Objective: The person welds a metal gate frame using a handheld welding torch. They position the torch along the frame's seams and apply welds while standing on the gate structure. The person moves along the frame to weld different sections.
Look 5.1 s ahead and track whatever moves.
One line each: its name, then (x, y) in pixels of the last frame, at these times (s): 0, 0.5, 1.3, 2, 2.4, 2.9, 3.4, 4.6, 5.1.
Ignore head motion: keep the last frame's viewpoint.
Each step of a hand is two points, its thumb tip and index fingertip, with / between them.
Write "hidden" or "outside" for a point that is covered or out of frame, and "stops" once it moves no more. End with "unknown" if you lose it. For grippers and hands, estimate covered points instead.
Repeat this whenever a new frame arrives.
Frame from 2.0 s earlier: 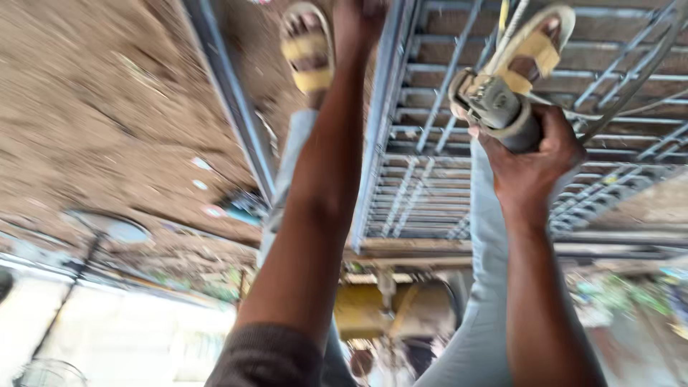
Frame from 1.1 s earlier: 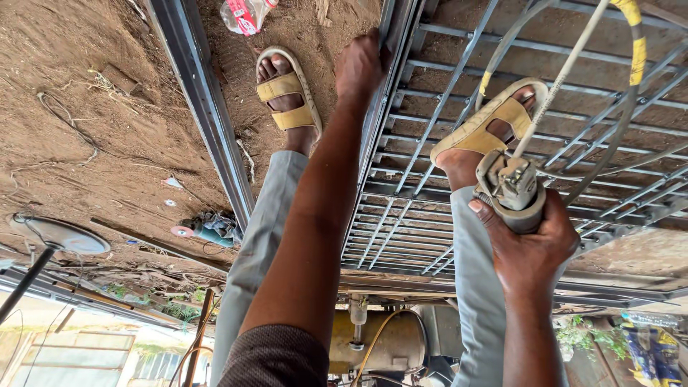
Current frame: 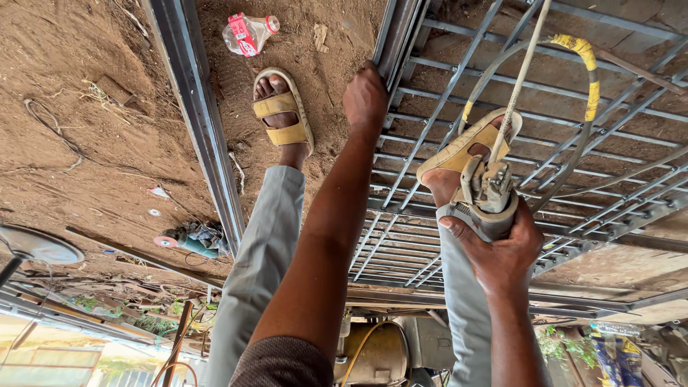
welding torch (electrode holder with rod): (487, 199) (475, 191) (402, 56) (365, 34) (363, 31) (346, 25) (326, 13) (324, 9) (321, 5)
left hand: (370, 76)/(370, 74) (365, 71)/(370, 71) (363, 68)/(363, 67) (361, 53)/(364, 58) (354, 46)/(358, 55) (363, 48)/(362, 56) (365, 47)/(361, 58) (353, 39)/(352, 47) (358, 41)/(356, 49)
right hand: (446, 222)/(484, 195) (436, 215)/(471, 189) (395, 90)/(428, 68) (355, 75)/(386, 47) (361, 70)/(391, 50) (341, 66)/(383, 32) (320, 53)/(361, 28) (319, 46)/(361, 23) (316, 43)/(353, 24)

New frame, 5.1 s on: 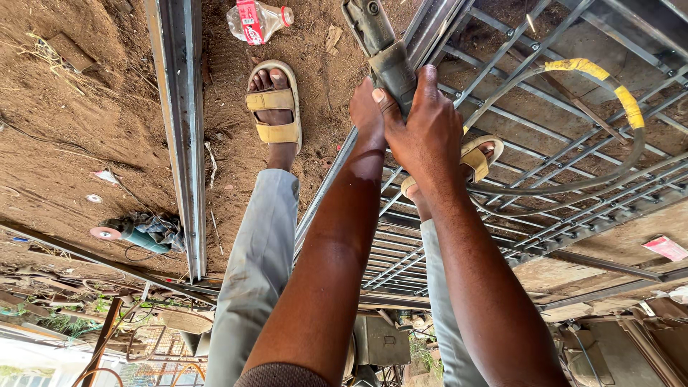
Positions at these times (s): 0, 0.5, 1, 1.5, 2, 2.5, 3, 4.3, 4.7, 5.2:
welding torch (electrode holder with rod): (388, 57) (389, 54) (394, 48) (399, 52) (473, 213) (510, 227) (502, 153) (480, 142) stops
left hand: (385, 76)/(379, 81) (386, 74)/(380, 84) (386, 77)/(379, 86) (392, 81)/(383, 90) (385, 87)/(380, 91) (382, 86)/(381, 92) (393, 91)/(389, 92) (405, 100)/(399, 96) (402, 104)/(400, 98) (396, 103)/(395, 98)
right hand: (377, 93)/(413, 80) (378, 92)/(415, 78) (381, 86)/(414, 81) (387, 87)/(417, 82) (449, 240)/(483, 212) (462, 268)/(483, 221) (456, 181)/(482, 150) (443, 154)/(462, 138) stops

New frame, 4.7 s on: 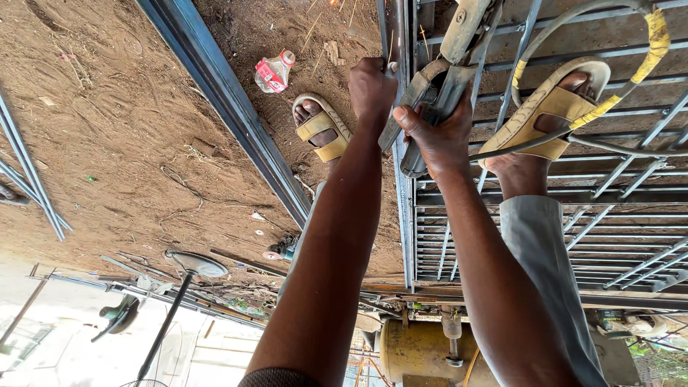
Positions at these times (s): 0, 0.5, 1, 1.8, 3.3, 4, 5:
welding torch (electrode holder with rod): (453, 73) (452, 74) (446, 73) (444, 72) (507, 178) (364, 285) (308, 247)
left hand: (390, 67)/(388, 61) (387, 69)/(387, 64) (388, 66)/(383, 64) (390, 62)/(383, 59) (371, 69)/(374, 80) (255, 186)/(259, 184) (332, 82)/(320, 85)
right hand: (398, 110)/(433, 80) (400, 111)/(434, 80) (397, 110)/(425, 84) (396, 109)/(422, 86) (440, 193)/(509, 167) (334, 292)/(369, 276) (274, 249)/(310, 243)

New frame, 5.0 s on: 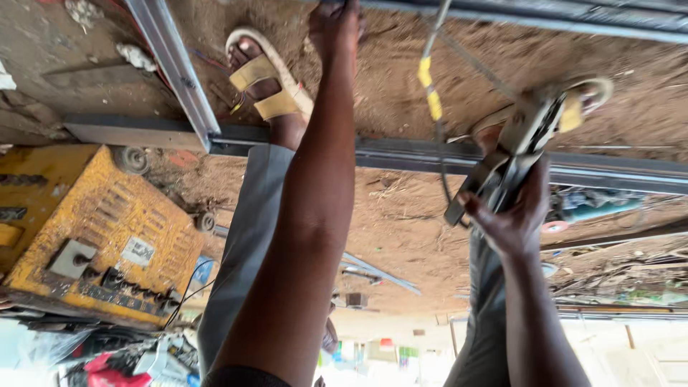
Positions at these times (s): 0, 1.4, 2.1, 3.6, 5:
welding torch (electrode holder with rod): (514, 156) (685, 172) (637, 139) (657, 125) (652, 122)
left hand: outside (495, 8)/(479, 17) (476, 21)/(469, 31) (476, 24)/(473, 41) (479, 21)/(475, 37)
right hand: (463, 193)/(513, 148) (655, 197)/(663, 167) (586, 164)/(624, 140) (609, 141)/(643, 123) (601, 137)/(646, 115)

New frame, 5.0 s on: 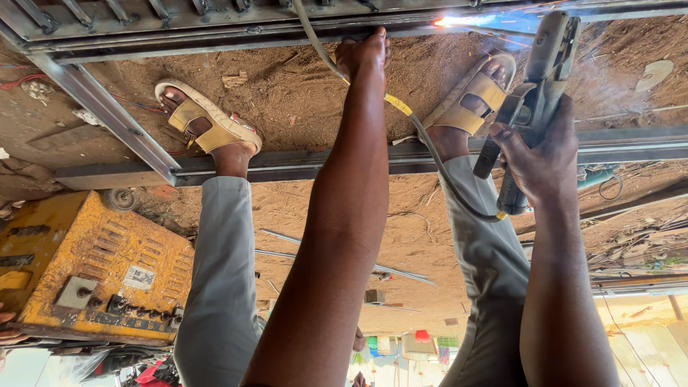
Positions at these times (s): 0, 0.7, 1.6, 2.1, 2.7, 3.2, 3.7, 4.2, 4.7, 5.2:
welding torch (electrode holder with rod): (537, 103) (525, 107) (433, 132) (318, 92) (312, 88) (328, 78) (326, 77) (327, 74) (326, 74) (328, 69)
left hand: (382, 24)/(382, 41) (383, 26)/(379, 41) (353, 126)/(360, 122) (313, 174)/(308, 152) (324, 172)/(287, 125) (324, 181)/(286, 124) stops
right hand: (491, 126)/(536, 96) (477, 130)/(525, 104) (398, 180)/(434, 116) (290, 123)/(318, 78) (293, 120)/(312, 77) (302, 109)/(331, 68) (302, 105)/(327, 62) (301, 103)/(326, 61) (300, 101)/(327, 60) (302, 98)/(328, 54)

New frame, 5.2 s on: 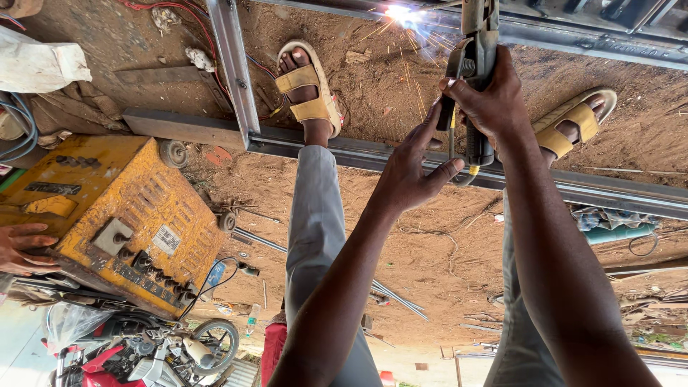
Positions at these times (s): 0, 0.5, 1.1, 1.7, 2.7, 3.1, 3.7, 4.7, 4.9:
welding torch (electrode holder with rod): (477, 65) (476, 64) (527, 115) (536, 108) (542, 98) (544, 95) (543, 91) (541, 89) (535, 91)
left hand: (464, 164)/(433, 102) (464, 162)/(432, 100) (463, 182)/(468, 154) (463, 192)/(469, 169) (512, 195)/(499, 135) (514, 182)/(499, 125) (513, 181)/(496, 125) (513, 180)/(491, 124) (509, 179)/(487, 126)
right hand: (443, 86)/(477, 52) (441, 85)/(476, 52) (488, 135)/(527, 107) (503, 120)/(541, 100) (509, 112)/(548, 92) (512, 105)/(545, 91) (511, 104)/(547, 85) (503, 105)/(546, 85) (498, 109)/(542, 88)

